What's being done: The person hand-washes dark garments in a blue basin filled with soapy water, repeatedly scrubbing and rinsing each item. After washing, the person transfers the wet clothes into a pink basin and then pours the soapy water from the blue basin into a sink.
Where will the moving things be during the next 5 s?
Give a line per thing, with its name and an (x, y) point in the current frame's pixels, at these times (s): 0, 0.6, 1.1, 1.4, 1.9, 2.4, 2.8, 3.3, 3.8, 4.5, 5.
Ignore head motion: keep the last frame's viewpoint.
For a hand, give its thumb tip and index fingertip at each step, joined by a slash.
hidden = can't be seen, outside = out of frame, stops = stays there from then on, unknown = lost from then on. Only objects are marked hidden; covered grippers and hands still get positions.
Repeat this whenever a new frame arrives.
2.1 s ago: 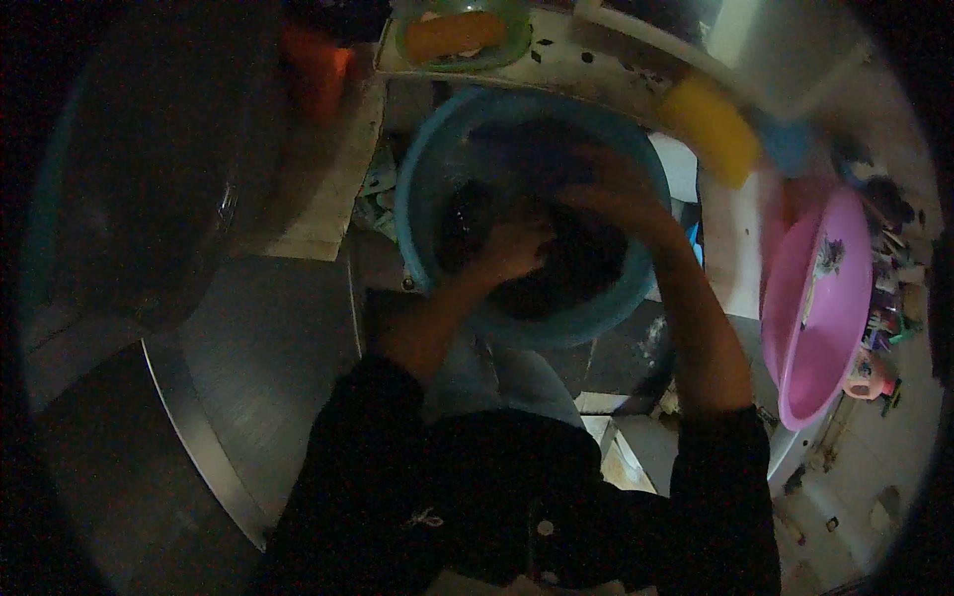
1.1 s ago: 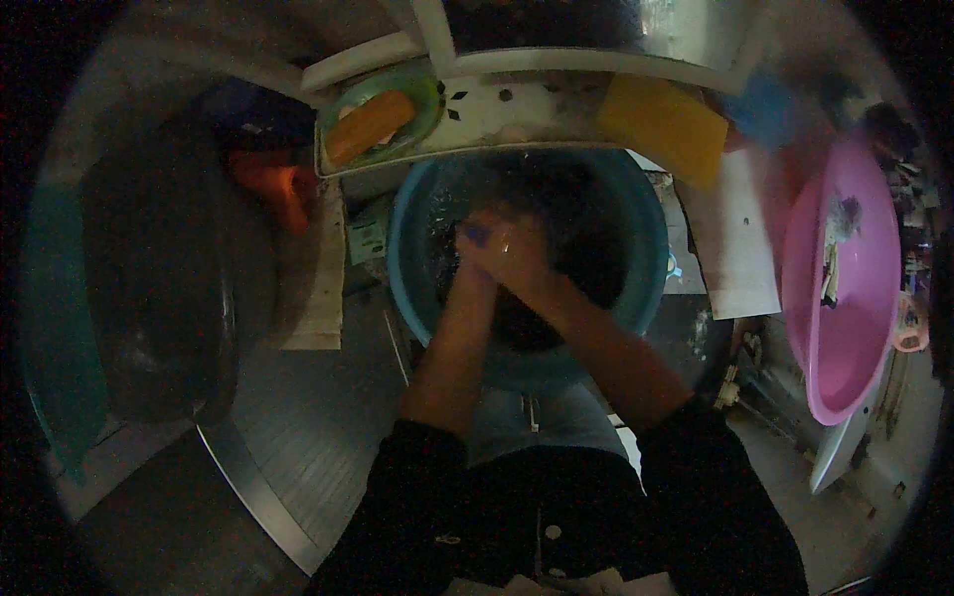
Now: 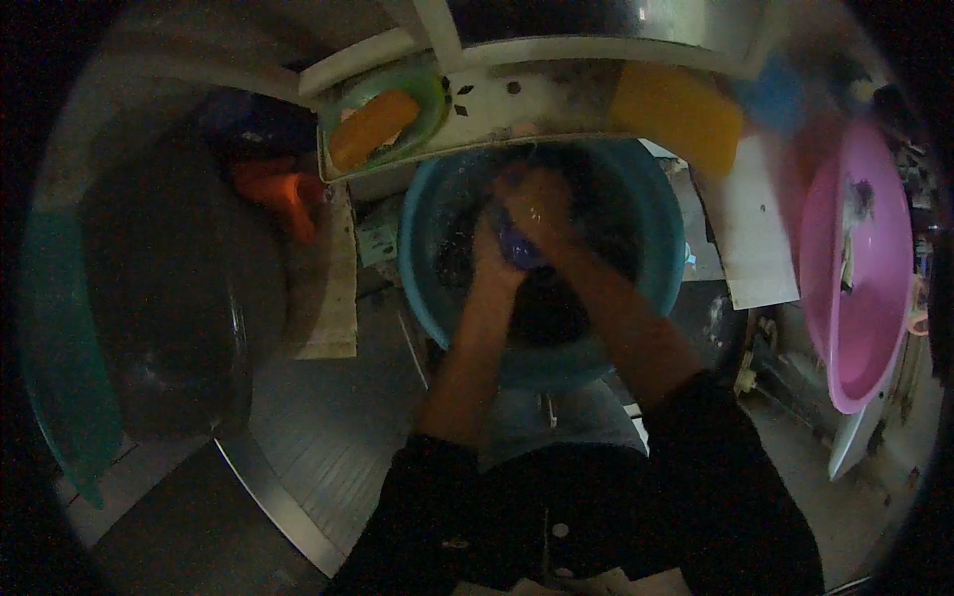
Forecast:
purple garment: (517, 246) (509, 241) (557, 248) (618, 260) (521, 188) (534, 218) (497, 254) (527, 197) (482, 240) (511, 209) (531, 212)
left hand: (485, 198)/(501, 190) (482, 177)/(486, 169) (527, 199)/(523, 200) (549, 189)/(534, 166) (580, 284)/(566, 264) (517, 208)/(512, 181) (510, 180)/(524, 168) (498, 184)/(491, 178) (484, 169)/(501, 172) (491, 198)/(471, 187) (530, 235)/(514, 164)
right hand: (497, 200)/(505, 189) (503, 238)/(506, 224) (575, 206)/(585, 205) (618, 263)/(629, 247) (551, 178)/(556, 164) (555, 196)/(553, 180) (489, 270)/(489, 240) (550, 189)/(550, 176) (482, 240)/(485, 226) (533, 205)/(538, 191) (576, 242)/(557, 200)

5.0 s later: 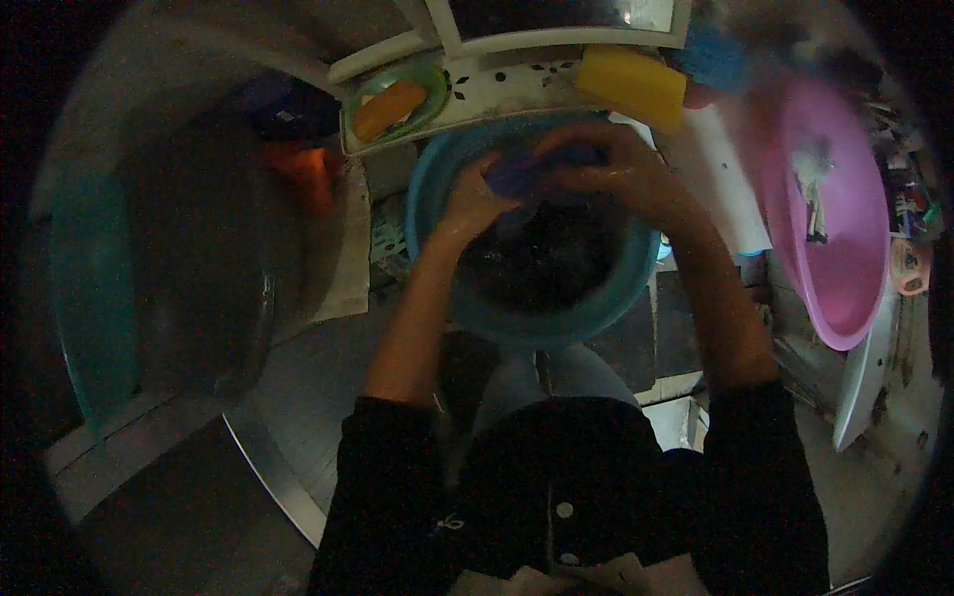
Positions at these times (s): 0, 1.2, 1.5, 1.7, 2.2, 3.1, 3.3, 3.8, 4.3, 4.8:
purple garment: (525, 174) (513, 240) (522, 230) (522, 207) (529, 217) (503, 226) (495, 213) (515, 253) (490, 187) (504, 186)
left hand: (525, 201)/(508, 142) (500, 196)/(522, 203) (526, 192)/(502, 184) (539, 191)/(479, 171) (480, 179)/(519, 157) (475, 170)/(501, 172) (507, 175)/(497, 173) (491, 242)/(516, 206) (450, 214)/(460, 170) (508, 257)/(523, 241)
right hand: (563, 187)/(545, 156) (540, 234)/(505, 233) (570, 195)/(539, 198) (540, 211)/(506, 206) (554, 217)/(494, 217) (535, 206)/(499, 213) (477, 247)/(479, 243) (536, 226)/(512, 272) (518, 225)/(478, 156) (556, 165)/(515, 127)

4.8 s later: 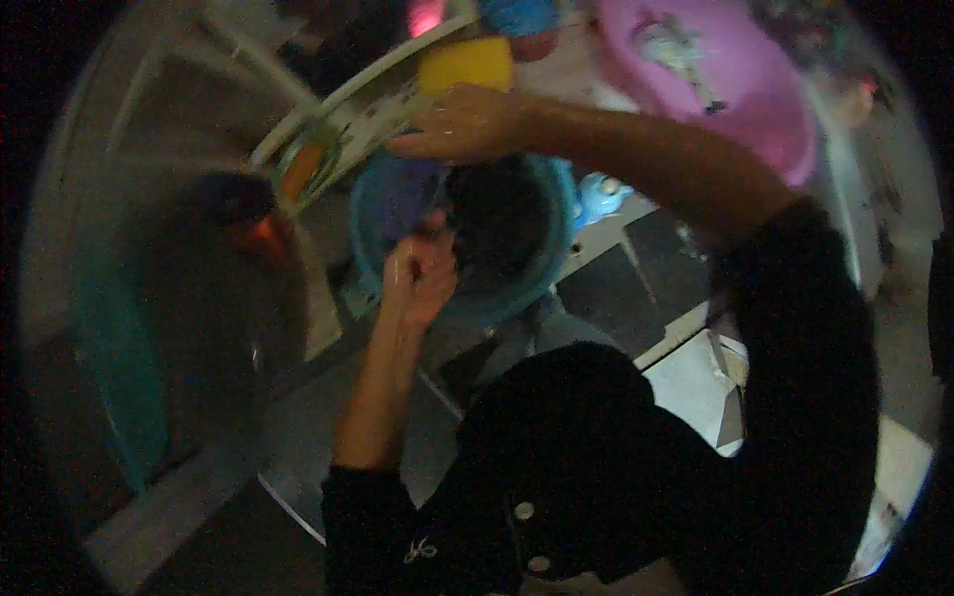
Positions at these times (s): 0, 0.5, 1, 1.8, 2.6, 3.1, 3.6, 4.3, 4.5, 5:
purple garment: (410, 194) (712, 66) stops
black garment: hidden hidden hidden (511, 249) (561, 195) (545, 215) (546, 190) (507, 217) (516, 223) (467, 175)
left hand: (434, 248)/(442, 230) (423, 260)/(422, 248) (428, 245)/(401, 237) (480, 232)/(465, 223) (474, 224)/(473, 214) (514, 192)/(508, 176) (416, 211)/(400, 213) (463, 210)/(453, 193) (511, 232)/(512, 221) (419, 191)/(413, 187)
right hand: (447, 158)/(395, 142) (701, 60)/(713, 37) (486, 171)/(488, 158) (527, 222)/(512, 221) (545, 186)/(545, 197) (554, 201)/(546, 193) (552, 170)/(539, 174) (521, 179)/(500, 194) (513, 190)/(499, 203) (467, 145)/(463, 139)

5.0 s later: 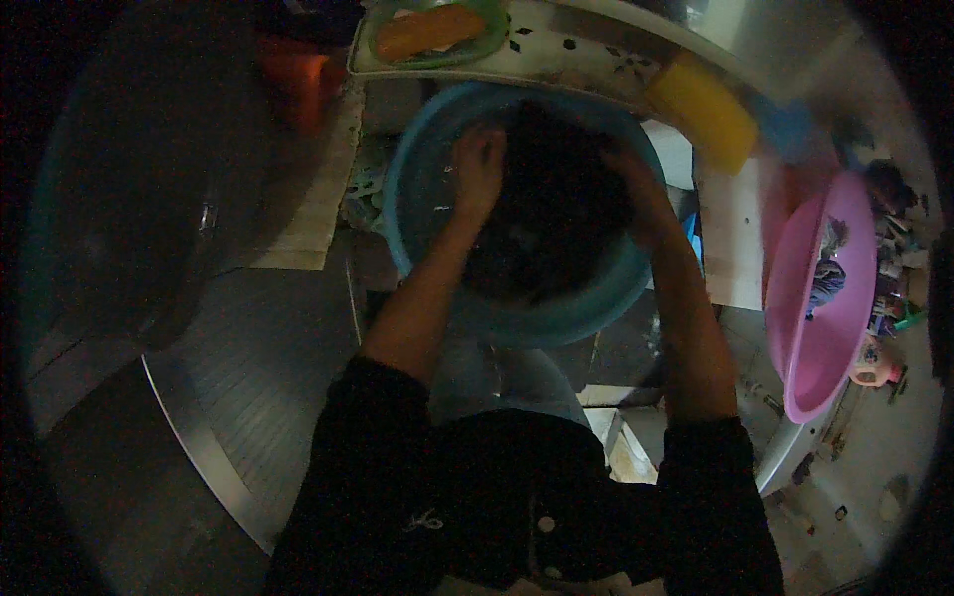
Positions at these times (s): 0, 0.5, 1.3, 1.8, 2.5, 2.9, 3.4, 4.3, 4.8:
black garment: (566, 171) (576, 198) (526, 139) (520, 184) (507, 171) (504, 181) (480, 140) (465, 162) (498, 182)
left hand: (506, 144)/(501, 133) (536, 113)/(518, 99) (549, 249)/(548, 218) (492, 167)/(491, 139) (480, 140)/(477, 135) (473, 157)/(455, 137) (501, 151)/(481, 141) (476, 136)/(499, 140) (480, 180)/(470, 142)
right hand: (601, 153)/(592, 138) (619, 181)/(592, 177) (571, 167)/(568, 128) (543, 151)/(539, 138) (525, 135)/(532, 130) (526, 152)/(530, 139) (484, 148)/(490, 132) (458, 163)/(467, 148) (525, 167)/(529, 157)

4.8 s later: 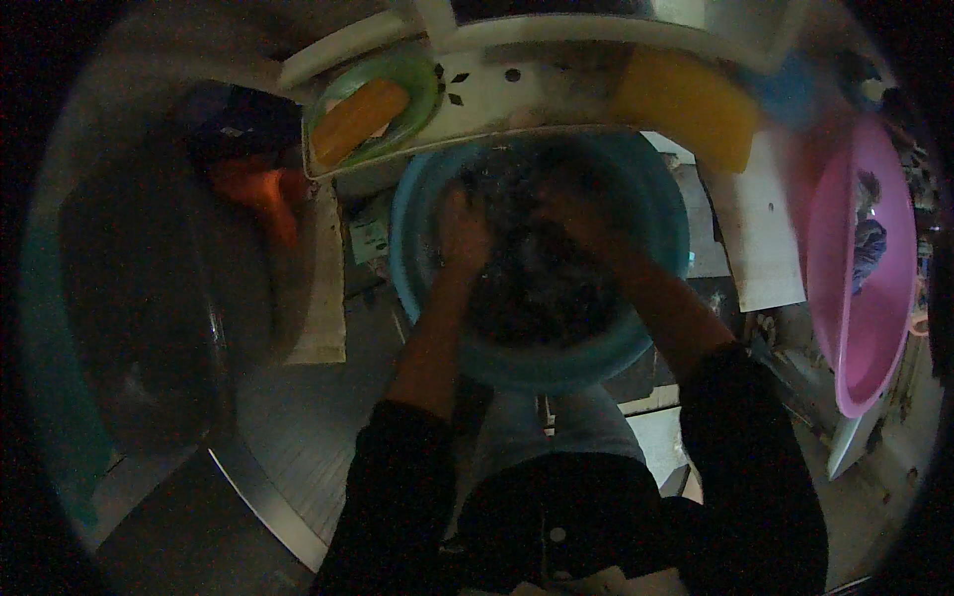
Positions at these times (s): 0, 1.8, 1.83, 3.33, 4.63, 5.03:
black garment: (514, 219) (514, 231) (515, 233) (503, 295) (478, 265) (879, 294)
left hand: (496, 220)/(476, 184) (520, 255)/(499, 188) (521, 255)/(497, 192) (533, 203)/(572, 240) (505, 230)/(503, 245) (751, 262)/(748, 227)
right hand: (536, 199)/(539, 186) (529, 309)/(511, 261) (522, 325)/(508, 281) (520, 358)/(490, 309) (487, 301)/(500, 274) (880, 340)/(873, 312)

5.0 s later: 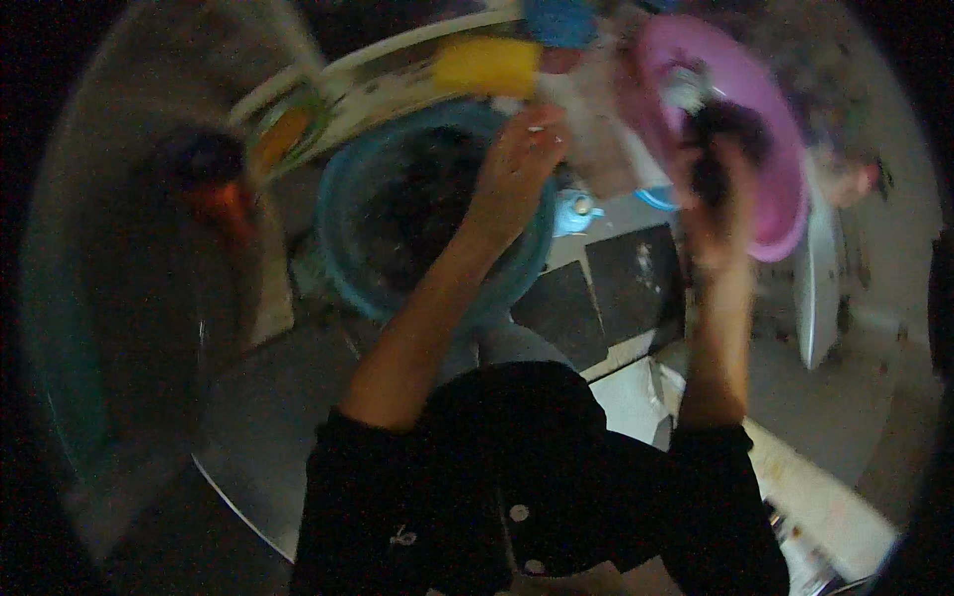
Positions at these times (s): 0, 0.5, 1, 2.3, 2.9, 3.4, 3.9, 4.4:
black garment: (721, 146) (712, 127) stops
black garment: hidden hidden (335, 217) (437, 241) (476, 211) (402, 172) (436, 206) (384, 211)
left hand: (540, 150)/(540, 132) (416, 233)/(396, 224) (310, 188)/(335, 184) (400, 219)/(434, 214) (428, 190)/(416, 192) (473, 251)/(458, 232) (418, 204)/(397, 181) (376, 188)/(398, 179)
right hand: (709, 162)/(693, 146) (494, 206)/(494, 176) (478, 191)/(482, 183) (427, 212)/(414, 198) (490, 207)/(483, 196) (422, 182)/(401, 149) (444, 178)/(439, 169) (370, 213)/(378, 195)

